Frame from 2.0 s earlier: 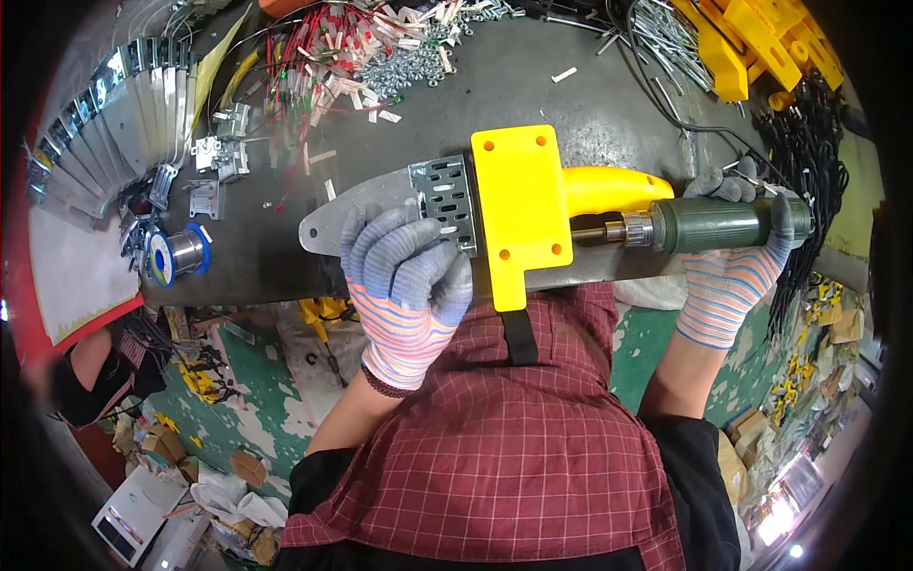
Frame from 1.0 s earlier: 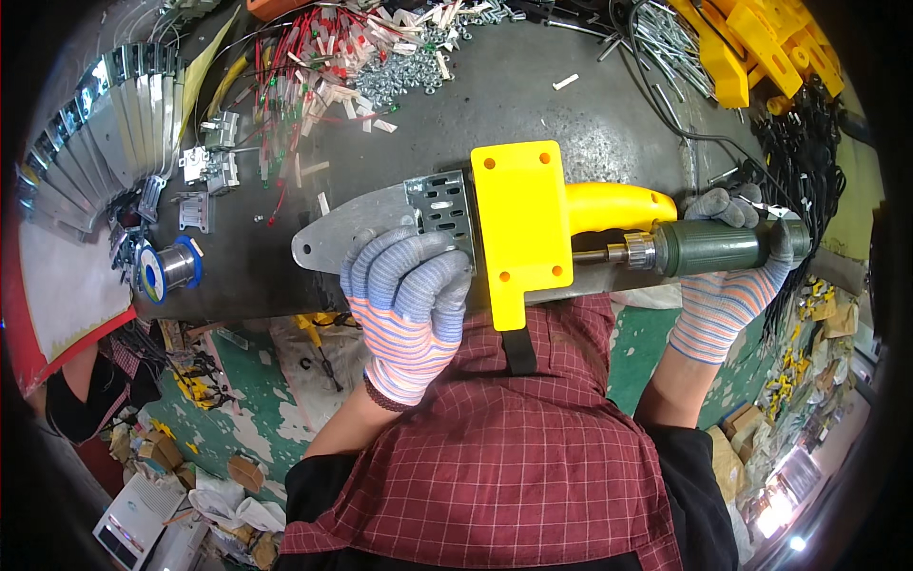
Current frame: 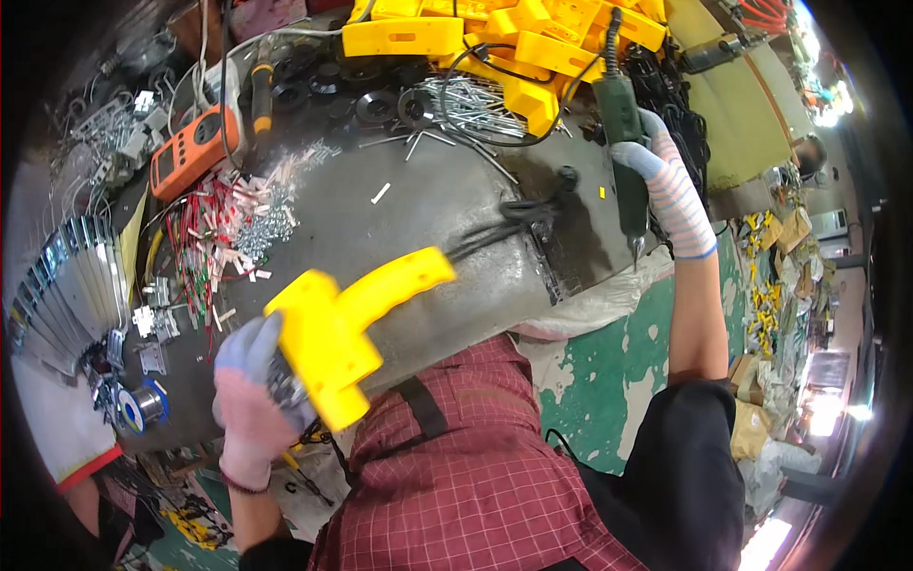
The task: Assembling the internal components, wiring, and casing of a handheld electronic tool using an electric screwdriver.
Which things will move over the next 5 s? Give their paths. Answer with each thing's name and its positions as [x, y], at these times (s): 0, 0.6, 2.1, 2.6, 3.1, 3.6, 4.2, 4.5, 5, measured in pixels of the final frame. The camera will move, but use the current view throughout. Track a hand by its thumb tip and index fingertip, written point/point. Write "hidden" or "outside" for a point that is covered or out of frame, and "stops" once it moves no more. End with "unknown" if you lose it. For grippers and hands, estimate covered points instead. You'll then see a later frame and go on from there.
yellow pipe welder with metal plate and cord: [325, 335] [274, 378] [260, 330] [272, 337] [272, 330] [273, 341] [270, 338] [263, 353] [272, 362]
green electric screwdriver: [623, 143] [558, 154] stops
black round dial knob: hidden hidden hidden hidden hidden hidden [338, 135] [397, 248] [337, 337]
left hand: [314, 381]/[277, 317] [299, 422]/[224, 372] [248, 385]/[243, 349] [253, 394]/[234, 364] [250, 384]/[229, 359] [246, 394]/[230, 365] [252, 391]/[234, 361] [264, 405]/[221, 374] [338, 409]/[247, 397]
right hand: [624, 142]/[619, 114] [478, 196]/[479, 134] [212, 83]/[226, 65] [214, 93]/[224, 72] [215, 99]/[218, 82] [346, 112]/[340, 93] [327, 156]/[334, 138] [386, 255]/[403, 229] [354, 356]/[341, 307]

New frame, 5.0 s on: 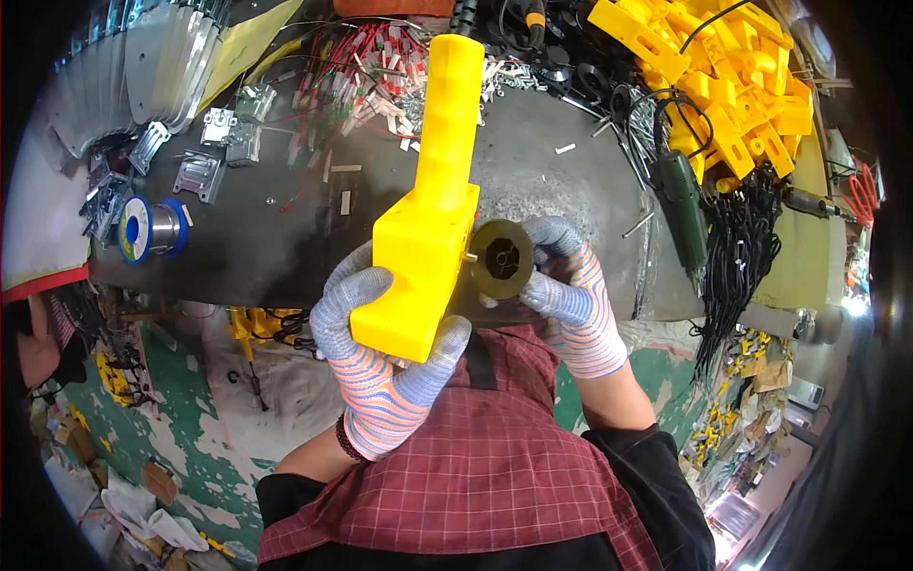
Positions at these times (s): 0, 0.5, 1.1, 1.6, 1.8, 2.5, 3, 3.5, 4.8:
yellow pipe welder with metal plate and cord: [425, 250] [425, 255] [435, 256] [445, 257] [431, 254] [395, 222] [373, 224] [391, 227] [414, 224]
black round dial knob: [501, 258] [500, 260] [497, 264] [508, 264] [492, 262] [425, 238] [379, 241] [386, 249] hidden
left hand: [464, 333]/[377, 277] [473, 336]/[385, 280] [482, 334]/[405, 280] [473, 335]/[392, 278] [459, 331]/[384, 275] [417, 304]/[343, 244] [363, 298]/[316, 250] [344, 281]/[315, 234] [391, 307]/[418, 272]
right hand: [519, 286]/[514, 231] [509, 297]/[517, 238] [495, 302]/[513, 273] [495, 309]/[519, 274] [489, 304]/[498, 271] [440, 279]/[429, 238] [407, 293]/[387, 244] outside outside

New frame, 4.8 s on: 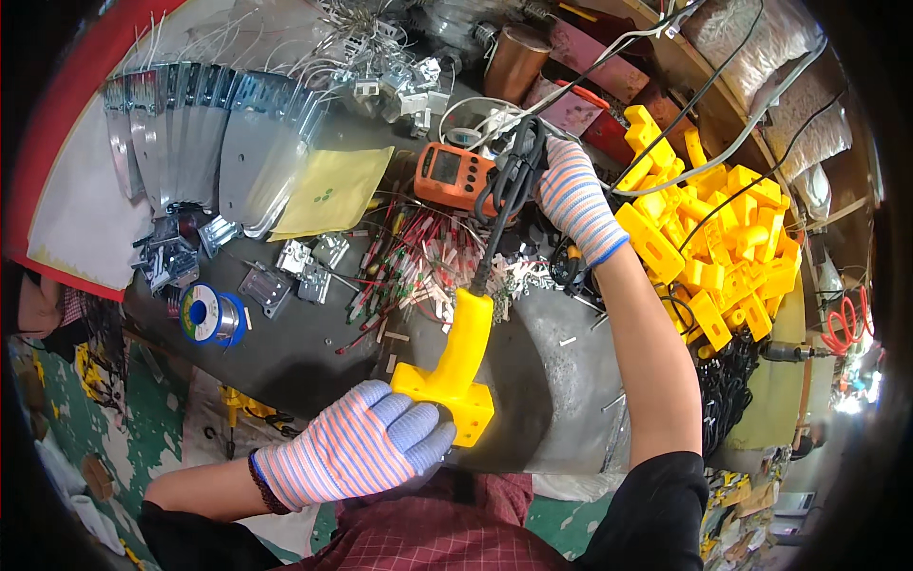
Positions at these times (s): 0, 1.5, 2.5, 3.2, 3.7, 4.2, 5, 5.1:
yellow pipe welder with metal plate and cord: [448, 397] [447, 405] [439, 403] [449, 399] [458, 408] [438, 418] stops
yellow sticker backing sheet: [332, 191] [332, 191] [332, 191] [332, 191] [332, 191] [350, 173] [365, 315] [344, 293]
left hand: [419, 450]/[444, 431] [403, 424]/[426, 412] [416, 429]/[422, 405] [414, 441]/[433, 413] [427, 445]/[443, 424] [347, 219]/[326, 190] [335, 393]/[344, 336] [343, 397]/[327, 337]
right hand: [528, 175]/[533, 159] [509, 146]/[515, 146] [504, 140]/[505, 147] [524, 146]/[523, 145] [521, 151]/[527, 135] [533, 157]/[531, 139] [454, 344]/[503, 222] [448, 369]/[487, 323]

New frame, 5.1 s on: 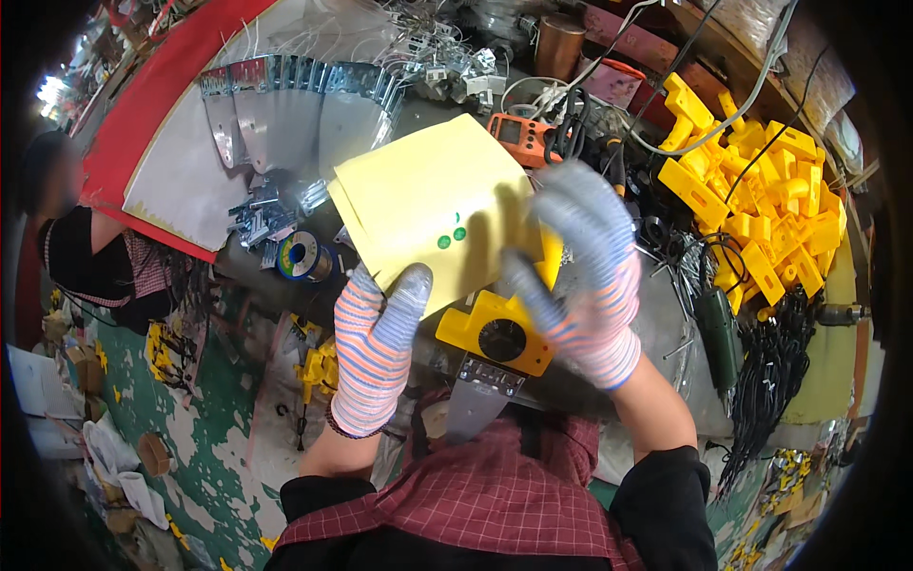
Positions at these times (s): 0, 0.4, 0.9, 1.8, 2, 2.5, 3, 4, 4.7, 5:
yellow pipe welder with metal plate and cord: [505, 327] [505, 327] [505, 327] [514, 327] [512, 327] [508, 320] [418, 421] [275, 431] [287, 375] [320, 360]
black round dial knob: [501, 340] [501, 340] [501, 340] [497, 350] [498, 343] [499, 331] [405, 451] [287, 435] hidden hidden
yellow sticker backing sheet: [432, 211] [401, 212] [408, 171] [419, 203] stops
small green round sticker: hidden [466, 238] [506, 281] [553, 334] [550, 328] [547, 315] [463, 419] hidden hidden hidden
left hand: [429, 280]/[419, 238] [444, 289]/[436, 252] [376, 230]/[364, 202] [487, 373]/[457, 325] [471, 369]/[448, 321] [433, 364]/[416, 338] [298, 223]/[297, 147] [218, 420]/[213, 412] [265, 367]/[261, 366] [324, 380]/[318, 382]
right hand: [515, 255]/[538, 195] [474, 282]/[476, 254] [560, 265]/[559, 251] [593, 374]/[569, 351] [563, 121]/[553, 93] [554, 106]/[556, 111] outside [559, 352]/[555, 341] [552, 358]/[548, 347] [547, 362]/[543, 351]

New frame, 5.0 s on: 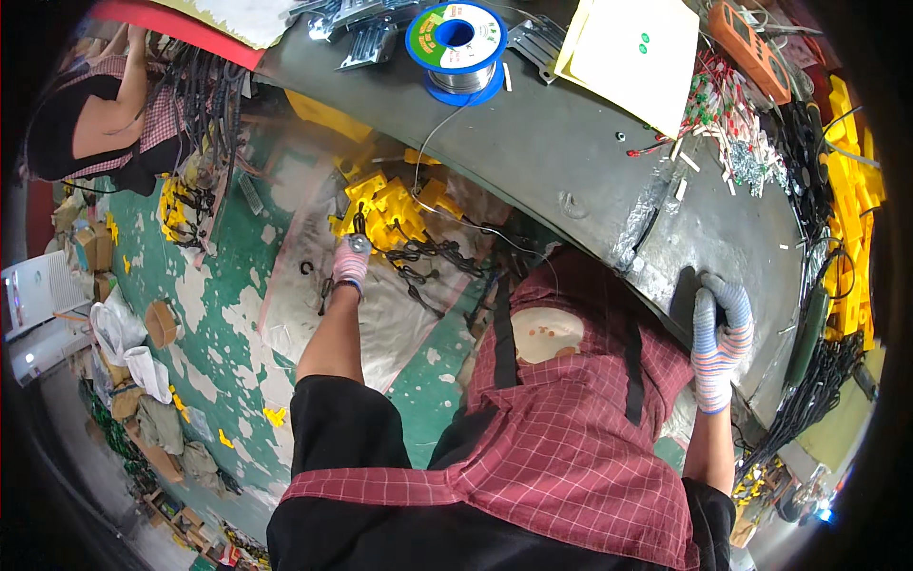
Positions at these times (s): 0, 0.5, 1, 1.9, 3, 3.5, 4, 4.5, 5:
stack of wired metal heating plates: hidden hidden hidden hidden [784, 410] [785, 408] [783, 407] [787, 408] [789, 453]
left hand: [358, 246]/[349, 248] [398, 252]/[391, 234] [517, 307]/[510, 297] unknown
right hand: [701, 294]/[706, 282] [710, 318]/[727, 301] [746, 330]/[747, 333] [713, 434]/[719, 438] [767, 451]/[768, 450] [790, 435]/[784, 421] [794, 434]/[783, 419] [796, 434]/[782, 419] [793, 479]/[792, 457]

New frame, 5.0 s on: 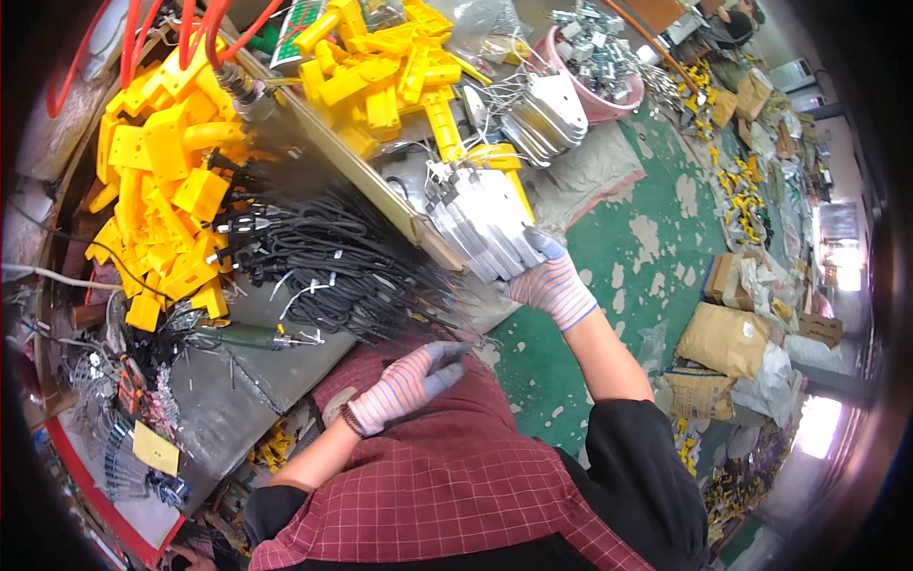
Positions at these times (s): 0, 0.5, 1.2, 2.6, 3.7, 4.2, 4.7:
stack of wired metal heating plates: [485, 226] [539, 284] [231, 362] [251, 367] hidden hidden hidden
left hand: [459, 371]/[466, 348] [443, 370]/[458, 316] [192, 350]/[201, 317] [194, 352]/[220, 325] [222, 429]/[225, 418] [223, 427]/[218, 417] [224, 377]/[220, 363]
right hand: [529, 231]/[494, 220] [600, 331]/[545, 288] [240, 451]/[210, 387] [509, 211]/[508, 202] [439, 209]/[440, 190] [147, 326]/[124, 324] [147, 199]/[126, 174]

